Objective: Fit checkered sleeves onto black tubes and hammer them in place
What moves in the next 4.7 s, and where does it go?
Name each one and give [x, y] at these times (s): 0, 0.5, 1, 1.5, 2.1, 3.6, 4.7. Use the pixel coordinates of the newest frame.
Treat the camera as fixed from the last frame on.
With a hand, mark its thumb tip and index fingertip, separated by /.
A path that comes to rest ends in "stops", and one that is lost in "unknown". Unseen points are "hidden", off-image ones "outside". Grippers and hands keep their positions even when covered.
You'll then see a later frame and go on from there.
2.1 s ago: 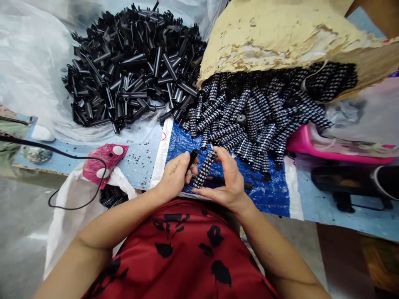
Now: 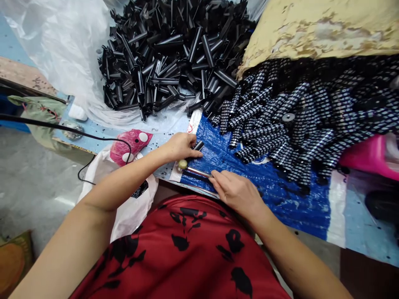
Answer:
small yellow-faced hammer: [211, 177] [244, 178] [242, 178] [242, 178] [242, 178] [242, 178] [250, 175]
black plastic tube: hidden hidden hidden [188, 86] [191, 134] [231, 169] [199, 153]
checkered sleeve: hidden hidden hidden [296, 164] [281, 168] [234, 174] [199, 156]
left hand: [204, 156]/[193, 149] [163, 169]/[164, 166] [198, 104]/[192, 104] [185, 97]/[186, 90] [199, 131]/[197, 126] [241, 164]/[242, 164] [205, 158]/[200, 155]
right hand: [213, 180]/[211, 174] [252, 175]/[255, 168] [263, 160]/[262, 153] [280, 163]/[293, 151] [311, 151]/[268, 152] [220, 187]/[255, 161] [259, 184]/[256, 179]

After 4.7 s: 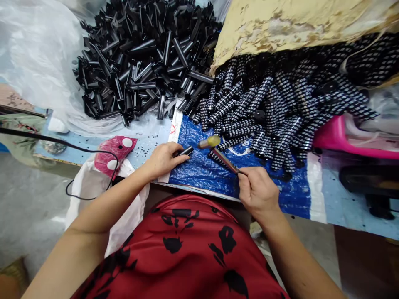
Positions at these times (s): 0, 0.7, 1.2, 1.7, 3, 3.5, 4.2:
small yellow-faced hammer: [233, 168] [219, 166] [209, 180] [236, 176] [246, 178] stops
black plastic tube: hidden hidden hidden hidden [196, 153] [209, 158] [210, 164]
checkered sleeve: [219, 160] [219, 160] [219, 160] [219, 160] [230, 166] [223, 151] [213, 166]
left hand: [189, 157]/[185, 155] [191, 157]/[182, 155] [192, 151]/[182, 148] [148, 157]/[143, 156] [206, 153]/[201, 158] [226, 165]/[224, 160] [220, 158]/[217, 159]
right hand: [240, 175]/[237, 171] [222, 172]/[223, 162] [212, 185]/[209, 175] [240, 176]/[246, 165] [242, 148]/[220, 150] [224, 175]/[236, 136] [203, 183]/[228, 156]

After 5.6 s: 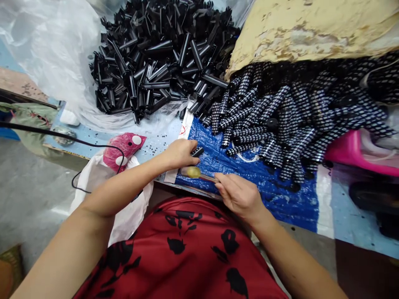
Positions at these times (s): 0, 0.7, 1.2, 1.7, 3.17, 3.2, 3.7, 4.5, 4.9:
small yellow-faced hammer: [216, 180] [235, 178] [235, 178] [235, 178] [235, 178] [235, 178] [235, 178] [223, 167] [211, 180]
black plastic tube: hidden hidden [168, 130] [166, 130] [213, 163] [214, 164] [216, 170] [190, 156] [191, 155]
checkered sleeve: hidden hidden hidden [232, 172] [227, 174] [226, 175] [219, 174] [190, 159] [192, 157]
left hand: [196, 160]/[190, 155] [183, 119]/[183, 114] [169, 139]/[162, 139] [163, 138]/[163, 139] [218, 154]/[219, 170] [218, 153]/[219, 169] [227, 169]/[221, 164] [194, 164]/[185, 160] [192, 162]/[185, 157]
right hand: [217, 185]/[215, 176] [252, 160]/[253, 152] [251, 143]/[248, 130] [240, 154]/[223, 159] [210, 194]/[247, 159] [210, 195]/[246, 159] [205, 188]/[232, 160] [225, 173]/[223, 167] [214, 185]/[210, 177]

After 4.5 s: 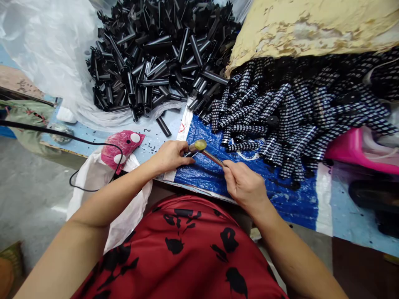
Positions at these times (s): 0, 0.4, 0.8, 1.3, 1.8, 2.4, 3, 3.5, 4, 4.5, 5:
small yellow-faced hammer: [223, 164] [210, 178] [233, 177] [231, 177] [231, 177] [231, 177] [231, 177] [231, 177] [230, 165] [204, 182] [216, 176]
black plastic tube: [164, 126] [164, 126] [164, 126] [172, 129] [175, 144] [226, 161] [221, 163] [212, 167] [188, 154] [187, 154] hidden
checkered sleeve: hidden hidden hidden hidden [241, 159] [236, 159] [220, 169] [211, 169] [188, 156] [188, 156] hidden
left hand: [193, 161]/[184, 157] [191, 160]/[184, 154] [157, 151]/[154, 149] [167, 136]/[170, 137] [182, 139]/[177, 136] [239, 172]/[232, 166] [221, 153]/[219, 163] [216, 158]/[213, 161] [193, 161]/[184, 158] [192, 161]/[183, 155] [168, 130]/[171, 126]
right hand: [225, 170]/[222, 164] [213, 183]/[210, 175] [237, 166]/[240, 158] [247, 159]/[246, 147] [265, 138]/[237, 145] [252, 155]/[232, 145] [206, 188]/[243, 159] [206, 196]/[232, 157] [229, 167]/[225, 163] [204, 182]/[201, 176] [214, 177]/[216, 170]

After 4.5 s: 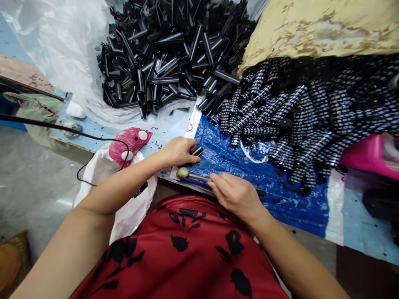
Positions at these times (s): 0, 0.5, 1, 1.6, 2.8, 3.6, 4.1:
small yellow-faced hammer: [213, 182] [227, 177] [243, 176] [243, 176] [243, 176] [230, 178] [227, 166]
black plastic tube: hidden hidden hidden [164, 131] [216, 154] [203, 150] [193, 155]
checkered sleeve: hidden hidden hidden [243, 166] [230, 170] [204, 153] [193, 157]
left hand: [199, 160]/[191, 154] [176, 128]/[180, 124] [174, 138]/[170, 135] [166, 133]/[162, 125] [222, 145]/[223, 157] [208, 154]/[203, 150] [199, 161]/[190, 158]
right hand: [212, 182]/[209, 176] [222, 177]/[224, 170] [253, 137]/[254, 126] [252, 147]/[232, 155] [210, 190]/[250, 152] [221, 179]/[226, 168] [228, 169]/[227, 170]

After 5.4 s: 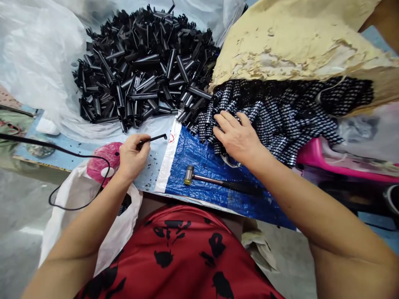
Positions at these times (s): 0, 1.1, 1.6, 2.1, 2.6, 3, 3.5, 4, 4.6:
small yellow-faced hammer: [222, 184] [222, 184] [222, 184] [222, 184] [222, 184] [222, 184] [225, 176] [210, 190] [223, 179]
black plastic tube: [152, 140] [194, 173] [211, 169] [205, 167] [199, 175] [197, 175] [179, 164] [180, 164] hidden
checkered sleeve: hidden [233, 172] [224, 165] [208, 180] [200, 179] [200, 179] [179, 166] [181, 166] hidden
left hand: [148, 143]/[149, 138] [201, 167]/[197, 169] [225, 175]/[221, 171] [207, 162]/[208, 171] [211, 169]/[203, 167] [210, 172]/[200, 170] [184, 169]/[177, 167] [185, 172]/[174, 165] [152, 184]/[153, 181]
right hand: [220, 131]/[213, 132] [246, 154]/[224, 159] [239, 163]/[218, 150] [196, 197]/[224, 167] [192, 190]/[214, 162] [190, 194]/[212, 166] [226, 181]/[224, 177] [207, 192]/[203, 181] [218, 167]/[224, 159]

